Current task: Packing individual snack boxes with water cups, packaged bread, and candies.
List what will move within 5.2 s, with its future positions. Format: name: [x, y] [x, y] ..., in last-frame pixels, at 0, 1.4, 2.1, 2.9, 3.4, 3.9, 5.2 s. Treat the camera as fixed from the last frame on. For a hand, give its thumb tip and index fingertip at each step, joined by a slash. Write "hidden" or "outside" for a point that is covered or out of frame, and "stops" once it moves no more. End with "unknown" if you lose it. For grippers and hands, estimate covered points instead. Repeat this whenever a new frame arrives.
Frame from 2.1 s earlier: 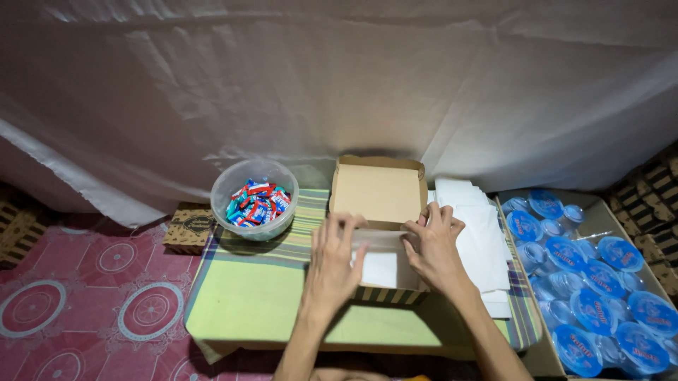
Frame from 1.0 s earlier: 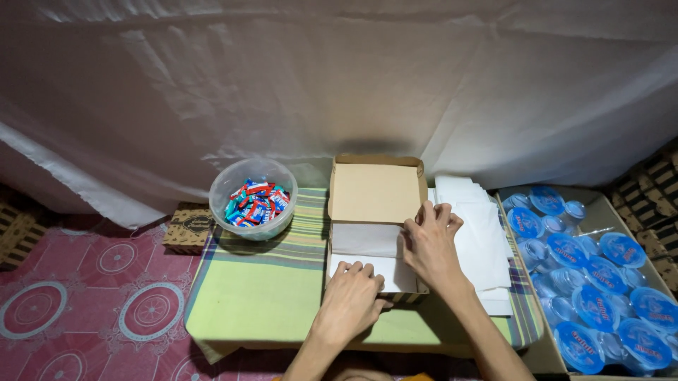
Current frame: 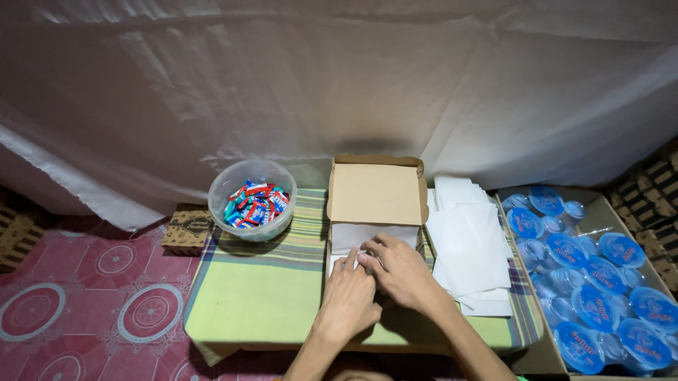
white paper liner: [366, 248] [361, 251] [378, 268] stops
water cup with blue lid: [593, 309] [593, 309] [593, 309] [603, 302] [600, 304] [599, 303] [350, 257]
left hand: [368, 298]/[364, 274] [371, 301]/[364, 271] [389, 299]/[381, 260] [327, 268]/[329, 248] [328, 267]/[329, 248] [327, 269]/[327, 246] [333, 267]/[334, 245]
right hand: [366, 263]/[365, 258] [375, 261]/[378, 251] [464, 259]/[459, 244] [585, 309]/[586, 284] [571, 293]/[610, 279] [572, 287]/[626, 266] [340, 245]/[354, 240]

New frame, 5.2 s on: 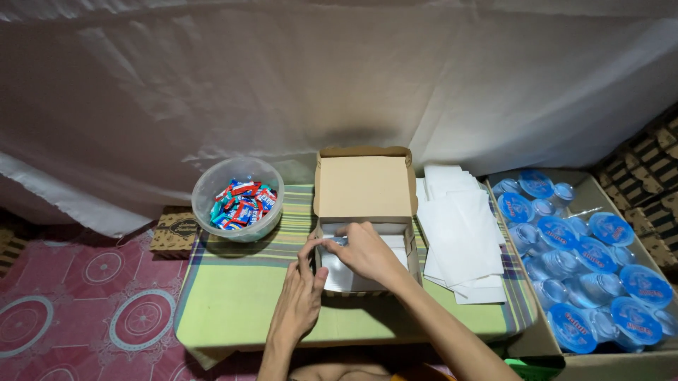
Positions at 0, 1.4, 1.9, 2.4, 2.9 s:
water cup with blue lid: [337, 254] [352, 255] stops
wrapped chocolate cake: hidden outside outside [485, 344] [381, 267]
left hand: [320, 266]/[320, 243] [273, 268]/[288, 232] [290, 265]/[298, 236] [310, 267]/[317, 241] [318, 269]/[320, 241]
right hand: [326, 243]/[341, 236] outside outside [521, 362]/[510, 320] [404, 284]/[379, 254]

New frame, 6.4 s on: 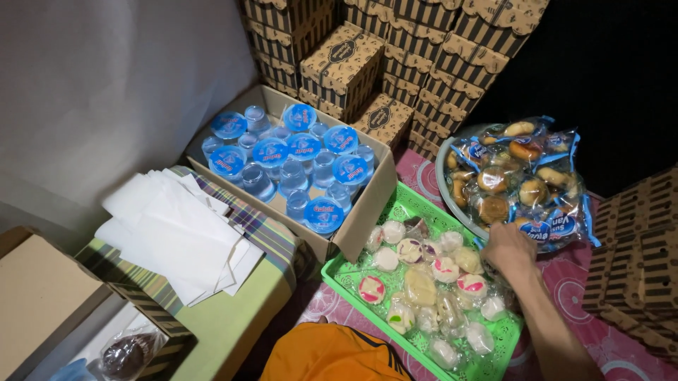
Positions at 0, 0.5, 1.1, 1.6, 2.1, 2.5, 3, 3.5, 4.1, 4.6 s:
Susu Vanila bread packet: [482, 252] [465, 256] [315, 235] [153, 266] [78, 295] [48, 328] [105, 350] [119, 345] [100, 357] [96, 358]
right hand: [492, 254]/[499, 246] [479, 246]/[487, 244] [322, 213]/[319, 206] [172, 279]/[149, 215] [75, 312]/[53, 282] [60, 346]/outside [99, 348]/[86, 338] [138, 333]/[75, 331] [104, 355]/[48, 348] outside/[60, 353]

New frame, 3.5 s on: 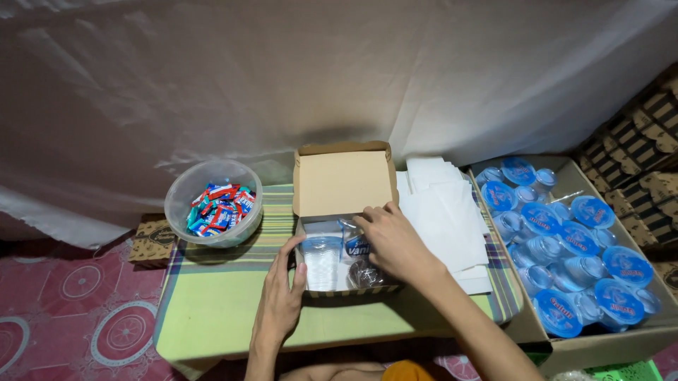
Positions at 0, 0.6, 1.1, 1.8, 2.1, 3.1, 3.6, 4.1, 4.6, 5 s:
left hand: [303, 261]/[304, 239] [303, 261]/[305, 239] [303, 261]/[305, 238] [300, 262]/[301, 239] [300, 263]/[302, 239] [300, 262]/[300, 239] [299, 263]/[302, 238] [302, 263]/[302, 238] [342, 243]/[327, 241] [340, 242]/[328, 231]
right hand: [378, 251]/[361, 217] [371, 248]/[357, 216] [348, 253]/[354, 223] [421, 247]/[438, 225] [426, 250]/[437, 230] [433, 252]/[438, 246] [435, 257]/[440, 243] [425, 255]/[436, 240] [421, 265]/[433, 243] [425, 264]/[435, 243]

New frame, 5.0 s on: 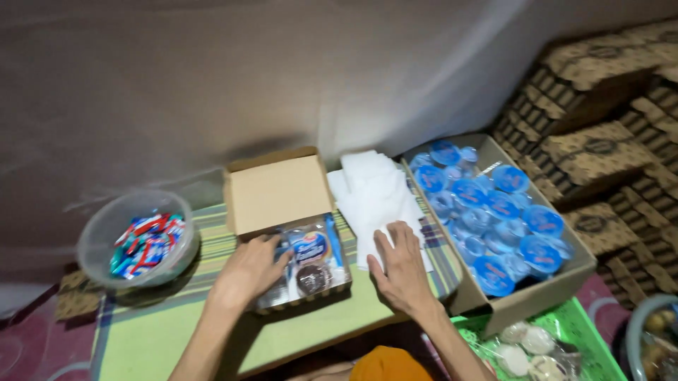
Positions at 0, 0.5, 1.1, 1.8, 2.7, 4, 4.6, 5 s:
water cup with blue lid: [275, 288] [267, 276] stops
left hand: [286, 253]/[274, 244] [249, 274]/[248, 256] [223, 285]/[226, 260] [228, 284]/[232, 261] [237, 283]/[240, 262] [240, 279]/[243, 257] [270, 269]/[224, 226] [258, 261]/[257, 254]
right hand: [371, 259]/[377, 237] [515, 264]/[521, 249] [524, 366]/[510, 365] [494, 377]/outside [422, 257]/[415, 245] [309, 240]/[287, 234] [311, 257]/[341, 193] [315, 248]/[324, 186]

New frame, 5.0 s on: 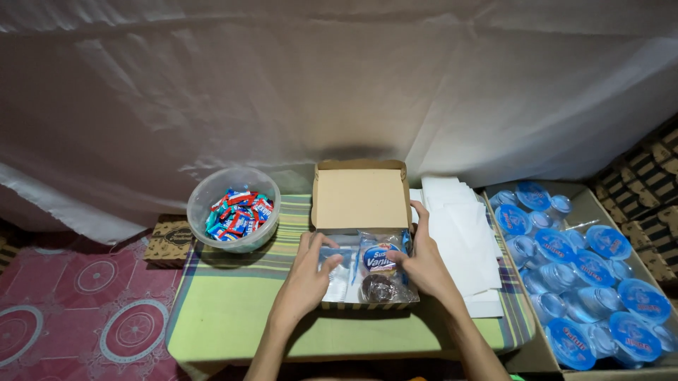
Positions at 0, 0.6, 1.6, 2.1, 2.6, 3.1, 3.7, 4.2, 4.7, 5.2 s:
red and blue wrapped candy: hidden hidden hidden hidden hidden [230, 194] [240, 184] [328, 244] [366, 249] [373, 259]
left hand: [336, 257]/[334, 250] [337, 220]/[300, 182] [311, 179]/[311, 177] [313, 247]/[309, 236] [315, 239]/[309, 230] [223, 209]/[235, 190] [235, 189]/[237, 183] [325, 254]/[323, 245] [366, 255]/[362, 251] [360, 256]/[364, 255]
right hand: [389, 257]/[409, 200] [390, 217]/[411, 186] [419, 185]/[414, 164] [405, 251]/[406, 225] [407, 249]/[410, 233] [418, 261]/[408, 249] [417, 263]/[409, 252] [428, 269]/[426, 261] [374, 260]/[375, 251] [383, 256]/[376, 249]

